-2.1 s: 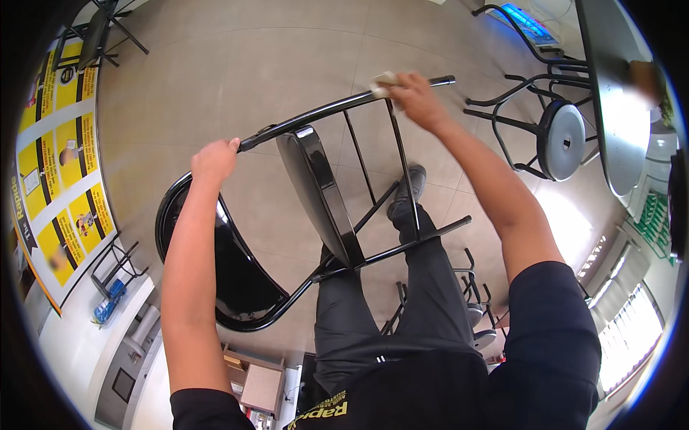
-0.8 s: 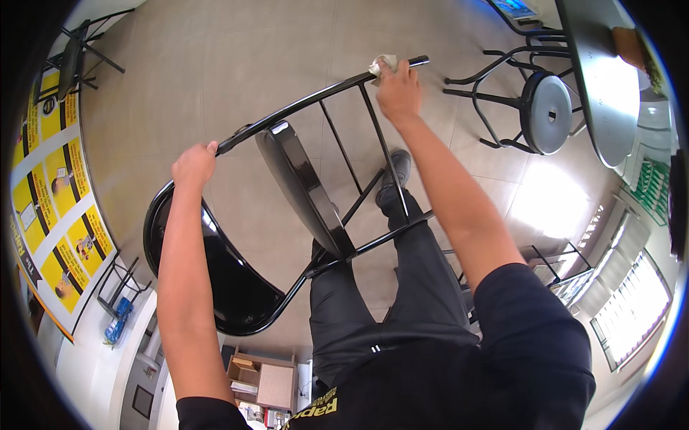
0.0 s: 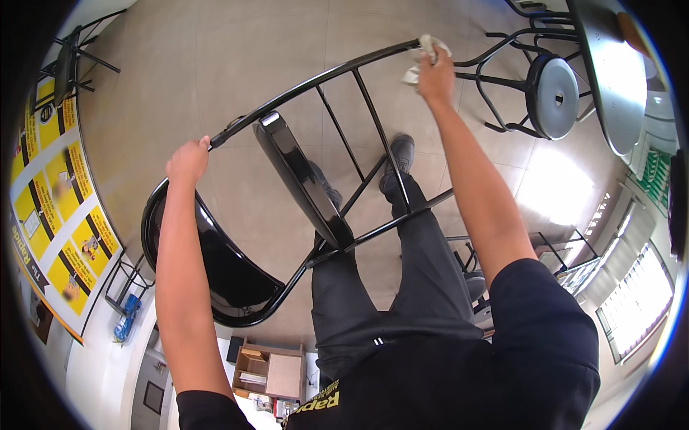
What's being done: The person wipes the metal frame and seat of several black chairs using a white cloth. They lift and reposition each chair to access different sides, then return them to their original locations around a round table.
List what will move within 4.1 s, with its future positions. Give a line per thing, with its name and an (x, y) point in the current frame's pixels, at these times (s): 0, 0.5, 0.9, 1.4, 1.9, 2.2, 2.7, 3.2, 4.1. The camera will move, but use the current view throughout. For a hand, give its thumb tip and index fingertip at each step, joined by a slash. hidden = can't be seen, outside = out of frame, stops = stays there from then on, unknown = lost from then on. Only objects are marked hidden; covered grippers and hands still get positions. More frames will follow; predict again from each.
black folding chair: (301, 183) (302, 184) (301, 183) (302, 183) (309, 177) (307, 177) (318, 172) stops
white cloth: (427, 56) (388, 149) (361, 85) (400, 182) (407, 171) (404, 160) (407, 150) (409, 157) (370, 203)
left hand: (205, 138)/(198, 149) (203, 139)/(196, 149) (205, 140)/(197, 150) (204, 139)/(196, 149) (206, 127)/(193, 141) (198, 125)/(183, 130) (262, 96)/(253, 82) (366, 189)/(356, 177) (376, 145)/(364, 149)
right hand: (419, 53)/(427, 44) (382, 161)/(393, 158) (359, 98)/(366, 98) (399, 191)/(407, 186) (410, 180)/(414, 178) (406, 170)/(409, 168) (408, 162)/(410, 159) (411, 167)/(412, 165) (352, 220)/(370, 202)

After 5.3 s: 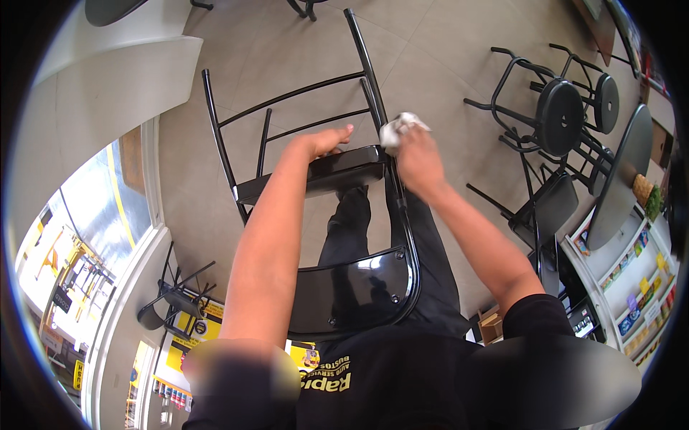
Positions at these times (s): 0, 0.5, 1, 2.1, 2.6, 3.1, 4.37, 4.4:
black folding chair: (321, 175) (323, 183) (322, 179) (310, 190) (310, 188) (327, 184) (321, 183) (321, 183)
white cloth: (401, 129) (374, 103) (398, 191) (364, 8) (377, 73) (404, 175) (348, 116) (343, 115)
left hand: (353, 127)/(346, 143) (357, 144)/(346, 153) (360, 147)/(348, 154) (357, 156)/(352, 163) (356, 152)/(349, 155) (358, 139)/(349, 142) (332, 106)/(345, 112) (326, 100)/(344, 108)
right hand: (402, 146)/(402, 129) (370, 116)/(383, 113) (397, 209)/(407, 193) (365, 24)/(360, 16) (378, 89)/(370, 69) (397, 195)/(409, 167) (344, 129)/(357, 113) (334, 121)/(347, 104)

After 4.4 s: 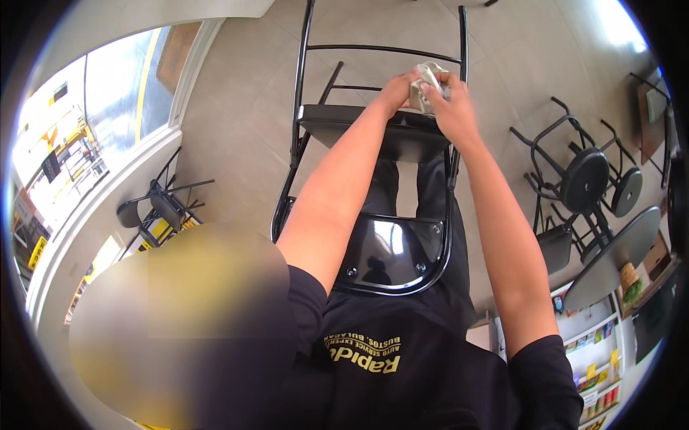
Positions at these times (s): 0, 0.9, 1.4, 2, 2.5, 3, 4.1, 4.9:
black folding chair: (377, 133) (369, 131) (359, 127) (378, 124) (384, 128) (373, 129) (386, 126) (391, 117)
white cloth: (427, 85) (300, 55) (303, 112) (280, 96) (303, 20) (303, 91) (436, 105) (445, 111)
left hand: (416, 66)/(424, 81) (307, 61)/(294, 61) (306, 121)/(298, 128) (286, 110)/(280, 109) (307, 24)/(298, 24) (304, 98)/(302, 101) (442, 120)/(429, 97) (381, 270)/(373, 267)
right hand: (427, 85)/(439, 78) (396, 96)/(400, 98) (378, 135)/(377, 127) (403, 207)/(418, 208) (407, 218)/(421, 216) (377, 99)/(387, 104) (441, 102)/(449, 102) (449, 110)/(442, 99)

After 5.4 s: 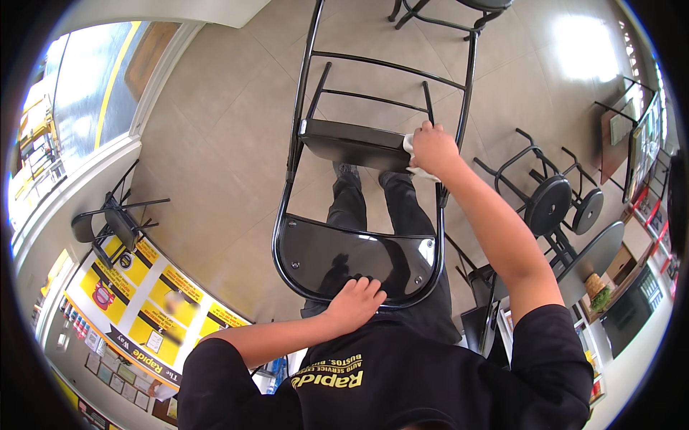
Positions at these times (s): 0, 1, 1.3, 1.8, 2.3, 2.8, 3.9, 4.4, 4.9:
black folding chair: (361, 146) (374, 141) (379, 126) (355, 124) (322, 80) (295, 41) (283, 12) (280, 11) (278, 7)
white cloth: (416, 156) (518, 189) (531, 201) (524, 190) (489, 157) (439, 72) (409, 84) (414, 93) (439, 116)
left hand: (371, 305)/(374, 300) (379, 299)/(383, 292) (401, 278)/(398, 256) (335, 68)/(322, 38) outside outside outside outside outside
right hand: (414, 160)/(421, 141) (520, 188)/(523, 177) (540, 196)/(536, 185) (532, 182)/(528, 169) (497, 147)/(488, 135) (447, 53)/(437, 47) (406, 63)/(399, 61) (413, 74)/(407, 70) (440, 97)/(433, 93)

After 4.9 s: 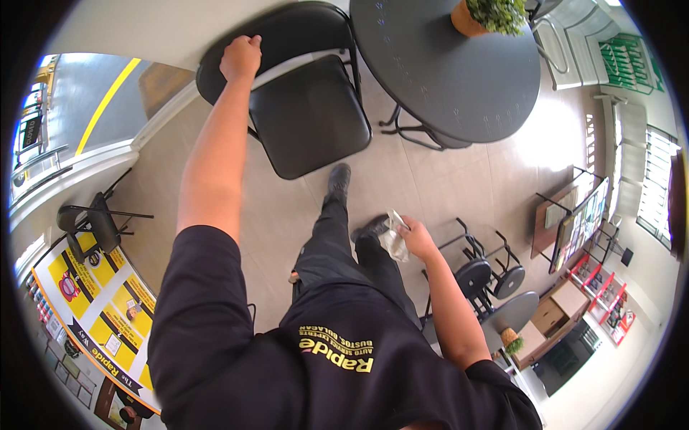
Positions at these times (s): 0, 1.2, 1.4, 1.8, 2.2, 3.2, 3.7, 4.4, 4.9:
white cloth: (395, 238) (432, 245) (439, 233) (473, 169) (471, 141) (448, 154) (459, 158) (477, 160) (479, 158)
black round stool: (439, 138) (439, 138) (439, 138) (439, 138) (455, 120) (494, 149) (500, 146) (502, 139) (504, 135)
left hand: (260, 37)/(255, 49) (435, 240)/(435, 242) (418, 223)/(413, 225) (410, 140)/(406, 134) (410, 133)/(410, 121) (479, 148)/(474, 148) (495, 156)/(488, 155) stops
right hand: (398, 228)/(395, 222) (430, 241)/(426, 231) (443, 227)/(437, 223) (478, 168)/(475, 164) (476, 143)/(473, 137) (441, 152)/(447, 151) (456, 153)/(456, 151) (491, 163)/(489, 157) (493, 151)/(492, 150)

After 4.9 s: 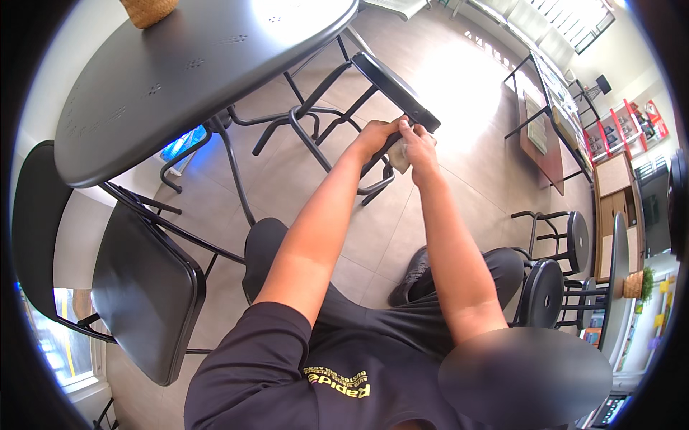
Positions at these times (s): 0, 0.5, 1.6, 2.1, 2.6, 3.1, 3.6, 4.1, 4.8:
white cloth: (399, 155) (394, 112) (388, 143) (371, 162) (335, 147) (293, 131) (347, 188) (279, 151) (320, 155)
left hand: (405, 119)/(406, 132) (397, 114)/(395, 124) (387, 151)/(380, 138) (377, 168)/(368, 152) (370, 169)/(362, 156) (305, 142)/(296, 127) (352, 205)/(352, 194) (287, 146)/(282, 140) (321, 167)/(321, 162)
right hand: (405, 122)/(405, 128) (408, 123)/(416, 128) (398, 130)/(388, 130) (387, 122)/(377, 121) (387, 120)/(378, 129) (400, 116)/(393, 124) (391, 114)/(393, 128) (397, 119)/(400, 131) (402, 121)/(405, 128)

